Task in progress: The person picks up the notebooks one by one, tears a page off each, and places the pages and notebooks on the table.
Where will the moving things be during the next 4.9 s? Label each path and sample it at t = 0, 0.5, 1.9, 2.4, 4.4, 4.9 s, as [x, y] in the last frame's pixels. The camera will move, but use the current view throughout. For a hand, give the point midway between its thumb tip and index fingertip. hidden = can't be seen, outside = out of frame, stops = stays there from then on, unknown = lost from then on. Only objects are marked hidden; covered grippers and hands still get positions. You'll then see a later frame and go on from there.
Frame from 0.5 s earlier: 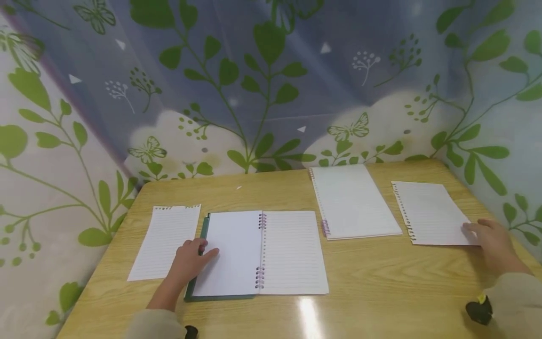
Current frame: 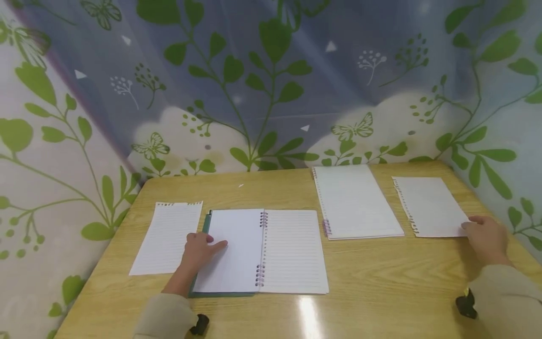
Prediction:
purple spiral notebook: [262, 250] [262, 250] [280, 254] [289, 253] [293, 247] [293, 247]
left hand: [220, 239] [213, 236] [262, 201] [272, 214] [328, 212] [330, 221]

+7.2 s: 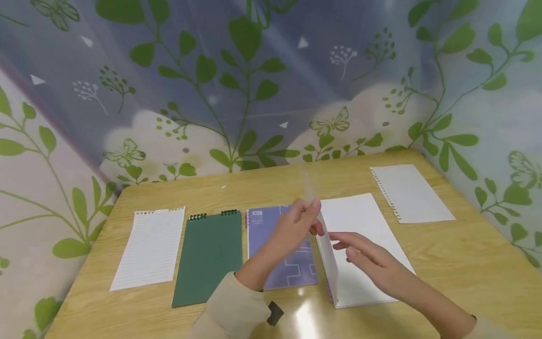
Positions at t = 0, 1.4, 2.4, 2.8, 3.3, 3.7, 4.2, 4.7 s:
large white notebook with translucent cover: [362, 247] [350, 249] [351, 248] [351, 249] [350, 249] hidden hidden hidden
left hand: [316, 209] [244, 243] [248, 235] [297, 225] [304, 217] unknown
right hand: [335, 238] [361, 218] [365, 199] [364, 209] [370, 216] [373, 223] stops

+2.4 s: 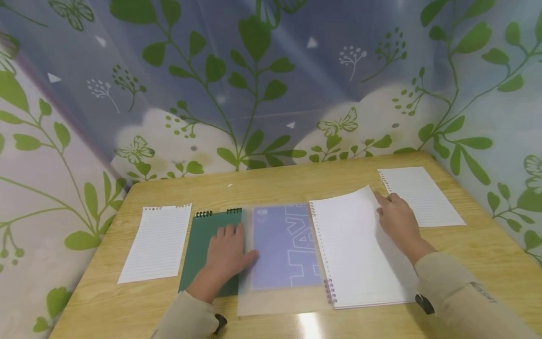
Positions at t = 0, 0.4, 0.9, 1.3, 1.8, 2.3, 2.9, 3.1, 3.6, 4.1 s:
large white notebook with translucent cover: [356, 250] [356, 251] [355, 251] hidden hidden hidden [349, 253] [348, 253] [344, 253] hidden
large lined page with side holes: [363, 247] [362, 247] [362, 250] [361, 250] [362, 250] [367, 251] [373, 253] [374, 253] [379, 254] [382, 255]
left hand: [252, 234] [301, 225] [309, 217] unknown
right hand: [372, 201] [371, 211] [377, 218] [379, 225] stops

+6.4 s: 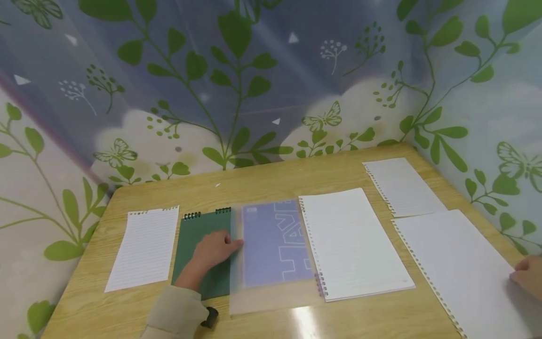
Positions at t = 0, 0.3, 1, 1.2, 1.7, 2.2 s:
left hand: [237, 241] [237, 235] [254, 202] [269, 201] [309, 211] [326, 222]

